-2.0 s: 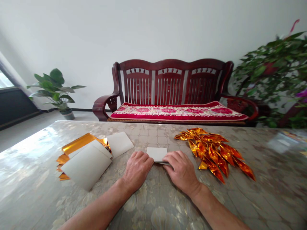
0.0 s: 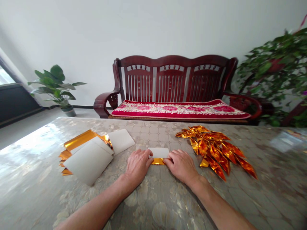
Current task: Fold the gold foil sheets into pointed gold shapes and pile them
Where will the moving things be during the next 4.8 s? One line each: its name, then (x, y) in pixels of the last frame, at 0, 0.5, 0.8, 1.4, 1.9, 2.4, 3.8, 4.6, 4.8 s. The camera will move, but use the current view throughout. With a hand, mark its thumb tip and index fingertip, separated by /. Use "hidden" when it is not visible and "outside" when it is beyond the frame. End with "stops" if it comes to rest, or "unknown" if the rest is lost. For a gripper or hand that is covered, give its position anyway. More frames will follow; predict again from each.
gold foil sheet with white back: (159, 157) (159, 157) (159, 156) (158, 157) (158, 157) (159, 157) (157, 164) stops
left hand: (152, 158)/(151, 157) (152, 158)/(151, 156) (152, 159)/(151, 157) (156, 170)/(160, 166) (151, 172)/(156, 167) (147, 167)/(149, 166) (152, 161)/(155, 157) (155, 163)/(154, 159) (152, 161)/(154, 159)
right hand: (166, 158)/(170, 163) (166, 158)/(170, 162) (166, 159)/(170, 162) (165, 159)/(165, 161) (169, 159)/(169, 160) (171, 161)/(172, 165) (168, 162)/(160, 156) (165, 164)/(160, 159) (165, 164)/(160, 159)

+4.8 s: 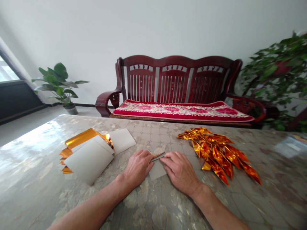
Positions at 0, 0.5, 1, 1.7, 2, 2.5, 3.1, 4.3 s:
gold foil sheet with white back: (157, 165) (158, 166) (159, 165) (159, 162) (159, 161) (158, 160) stops
left hand: (153, 162)/(155, 160) (155, 162)/(156, 159) (160, 179)/(159, 167) (151, 169)/(154, 170) (154, 166)/(154, 170) (152, 160)/(152, 165) (152, 159)/(148, 162) (149, 159)/(146, 162)
right hand: (166, 166)/(161, 161) (165, 164)/(161, 161) (164, 169)/(161, 163) (164, 165)/(163, 164) (167, 172)/(162, 160) (168, 157)/(166, 160) stops

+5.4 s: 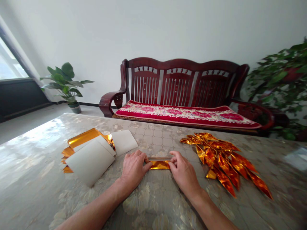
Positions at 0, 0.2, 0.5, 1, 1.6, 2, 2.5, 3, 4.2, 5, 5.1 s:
left hand: (151, 163)/(147, 164) (151, 163)/(147, 164) (151, 163)/(147, 165) (150, 163)/(147, 164) (150, 163)/(146, 163) (152, 162)/(151, 164) (154, 176)/(162, 169) (153, 179)/(159, 170) (148, 180)/(152, 182) unknown
right hand: (172, 162)/(169, 154) (173, 163)/(170, 152) (174, 164)/(170, 152) (174, 164)/(170, 154) (166, 167)/(161, 164) (164, 168)/(161, 166) (167, 168)/(162, 169) (170, 179)/(161, 168) (165, 175)/(159, 173) stops

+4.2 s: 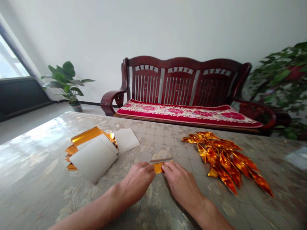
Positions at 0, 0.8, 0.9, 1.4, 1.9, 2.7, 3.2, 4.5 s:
right hand: (167, 173)/(162, 171) (169, 172)/(162, 169) (169, 172)/(162, 169) (168, 171)/(163, 170) (171, 169)/(167, 171) (169, 168)/(167, 173) (163, 168)/(162, 170) (165, 164)/(165, 168)

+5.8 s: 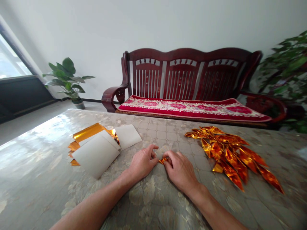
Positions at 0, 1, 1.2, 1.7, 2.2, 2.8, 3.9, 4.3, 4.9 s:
left hand: (157, 158)/(158, 149) (157, 172)/(161, 166) (156, 172)/(161, 166) (156, 173)/(160, 168) (156, 173)/(159, 169) (153, 172)/(156, 170) (159, 173)/(161, 172) (161, 171)/(164, 170) (161, 169)/(165, 167)
right hand: (168, 161)/(165, 159) (167, 160)/(165, 159) (167, 160)/(165, 159) (168, 161)/(166, 161) (167, 161)/(165, 162) (167, 163)/(165, 165) (170, 163)/(167, 164) (172, 163)/(168, 164) (177, 166)/(168, 166)

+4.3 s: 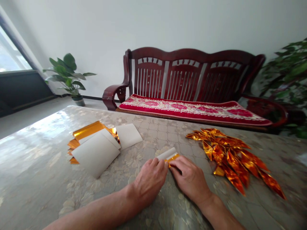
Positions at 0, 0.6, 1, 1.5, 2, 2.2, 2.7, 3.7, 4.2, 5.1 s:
gold foil sheet with white back: (168, 158) (169, 157) (169, 158) (169, 158) (167, 163) (168, 164) (169, 166) (171, 173) (170, 173) (169, 174)
left hand: (161, 173)/(165, 171) (162, 170)/(165, 168) (160, 170)/(164, 168) (161, 171)/(164, 169) (161, 178)/(163, 179) (166, 178)/(165, 178) (169, 177)/(171, 168) (171, 187)/(174, 176) (172, 192)/(171, 175) (173, 192)/(170, 176)
right hand: (173, 165)/(169, 166) (178, 168)/(169, 168) (175, 169)/(171, 172) (179, 169)/(172, 170) (185, 166)/(176, 166) (180, 161)/(177, 162) (177, 160)/(176, 158) (175, 163)/(175, 164) (174, 162)/(173, 165) (172, 163)/(171, 168)

